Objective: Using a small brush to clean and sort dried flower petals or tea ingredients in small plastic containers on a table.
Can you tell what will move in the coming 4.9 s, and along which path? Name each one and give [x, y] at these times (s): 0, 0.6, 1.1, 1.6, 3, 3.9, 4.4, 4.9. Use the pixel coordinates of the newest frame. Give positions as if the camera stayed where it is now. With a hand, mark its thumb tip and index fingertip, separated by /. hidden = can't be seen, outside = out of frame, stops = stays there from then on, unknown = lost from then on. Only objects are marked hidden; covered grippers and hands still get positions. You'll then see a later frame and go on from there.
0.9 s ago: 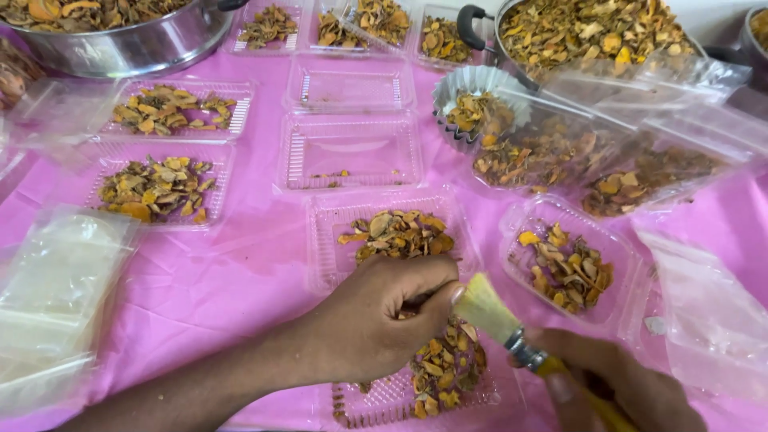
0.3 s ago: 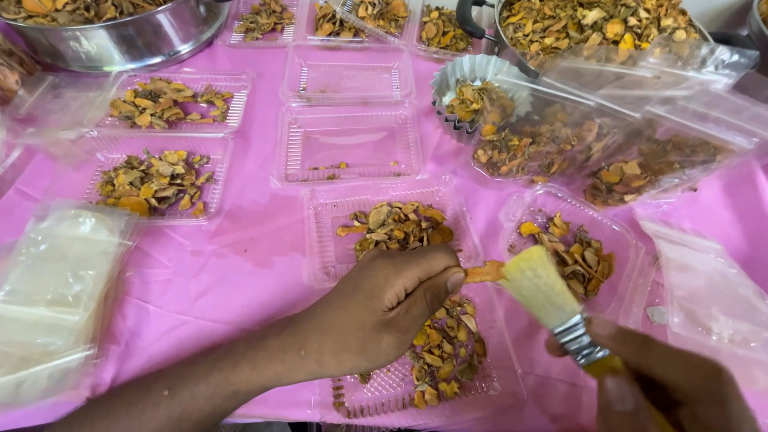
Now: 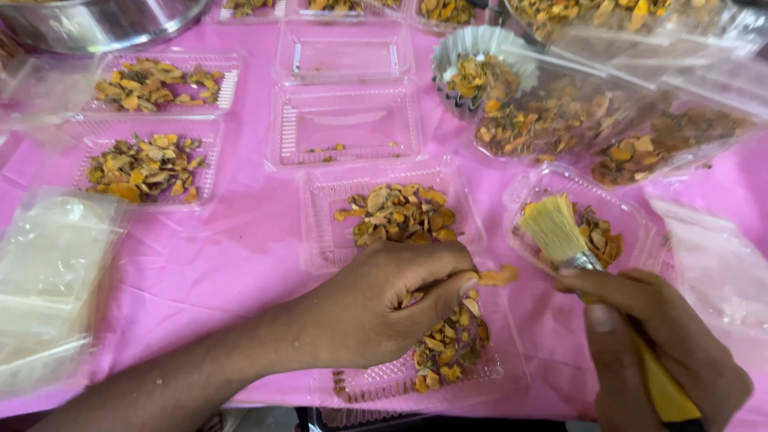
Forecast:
yellow-handled brush: [604, 294] [593, 305] [586, 314] [511, 335] [530, 324] [572, 352] [596, 309] [649, 299]
long orange dried slice: [497, 276] [606, 245] [606, 245] [606, 245] [606, 245] [606, 245] hidden hidden
small yellow dried slice: hidden hidden hidden hidden [479, 310] [475, 282] [540, 286] hidden
left hand: [473, 280]/[447, 303] [443, 278]/[423, 288] [380, 322]/[400, 337] [463, 331]/[447, 340] [475, 307]/[456, 327] [475, 279]/[436, 302] [475, 311]/[450, 323] [419, 318]/[432, 324]

